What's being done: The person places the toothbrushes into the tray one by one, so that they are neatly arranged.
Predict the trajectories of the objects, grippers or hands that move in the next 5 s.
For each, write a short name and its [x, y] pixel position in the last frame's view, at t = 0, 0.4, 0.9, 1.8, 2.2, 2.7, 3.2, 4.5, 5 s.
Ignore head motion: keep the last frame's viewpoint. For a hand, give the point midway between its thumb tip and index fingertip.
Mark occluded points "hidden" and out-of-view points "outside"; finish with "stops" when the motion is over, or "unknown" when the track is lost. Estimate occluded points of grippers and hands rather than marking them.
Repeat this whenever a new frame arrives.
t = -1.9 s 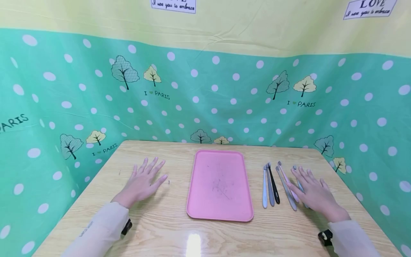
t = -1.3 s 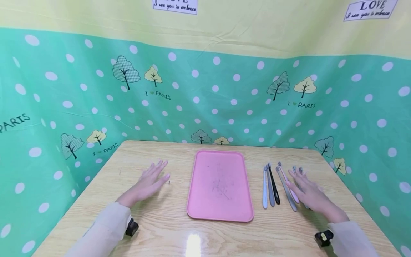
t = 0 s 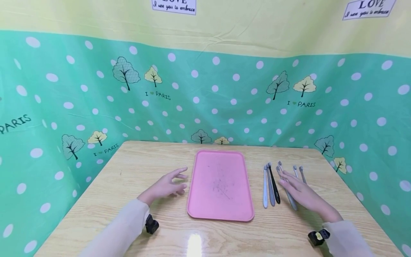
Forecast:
light blue toothbrush: [265, 188] [265, 188] [265, 188] [265, 188] [263, 187] [259, 186] [259, 183] [232, 175] [217, 176]
left hand: [183, 177] [187, 179] [188, 182] stops
right hand: [280, 177] [276, 180] [271, 186] [265, 191] [263, 195] [264, 201] [262, 195] [233, 186] [216, 188]

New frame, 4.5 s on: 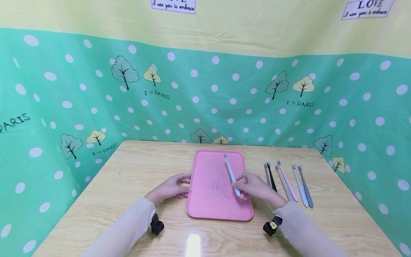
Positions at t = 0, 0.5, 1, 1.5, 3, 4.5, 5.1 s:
light blue toothbrush: [231, 175] [216, 175] [207, 177] [199, 177] [196, 178] stops
right hand: [232, 186] [216, 188] [205, 189] [195, 189] [193, 187] [219, 190] [241, 186]

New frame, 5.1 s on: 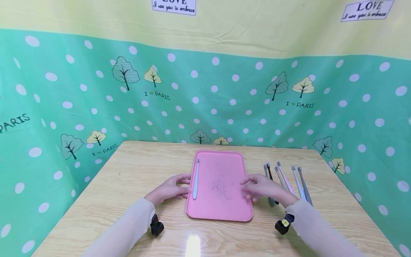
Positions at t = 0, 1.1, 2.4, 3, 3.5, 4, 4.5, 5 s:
gray toothbrush: [267, 175] [269, 185] [265, 185] [262, 186] [262, 183] [254, 178] [239, 177] [224, 180]
right hand: [240, 187] [268, 190] [264, 190] [261, 192] [261, 192] [254, 187] [239, 186] [222, 190]

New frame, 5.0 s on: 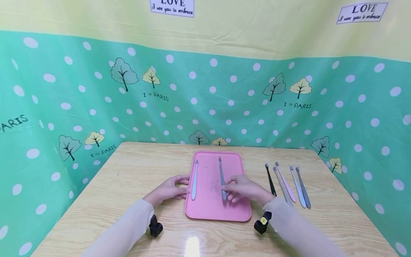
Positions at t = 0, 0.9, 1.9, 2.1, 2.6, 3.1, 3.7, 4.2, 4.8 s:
gray toothbrush: [222, 179] [207, 182] [202, 181] stops
right hand: [221, 190] [204, 193] [199, 192] [199, 191] [199, 189] [198, 189] [197, 189] [200, 187] [207, 188]

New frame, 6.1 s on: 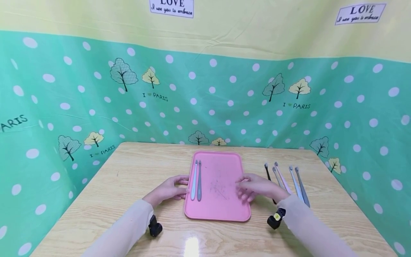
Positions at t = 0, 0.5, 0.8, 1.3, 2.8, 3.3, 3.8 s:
black toothbrush: [268, 176] [268, 176] [268, 176] [268, 176] [270, 185] stops
right hand: [235, 186] [250, 187] [259, 187] [270, 188] [271, 192] stops

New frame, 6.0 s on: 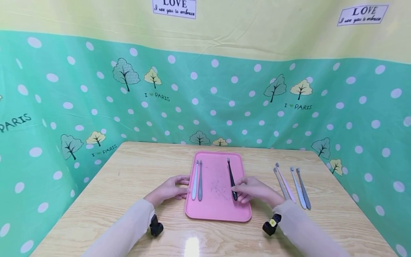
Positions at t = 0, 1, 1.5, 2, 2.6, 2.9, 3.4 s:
black toothbrush: [232, 180] [213, 183] [209, 182] [207, 182] stops
right hand: [231, 190] [211, 194] [207, 193] [205, 194] stops

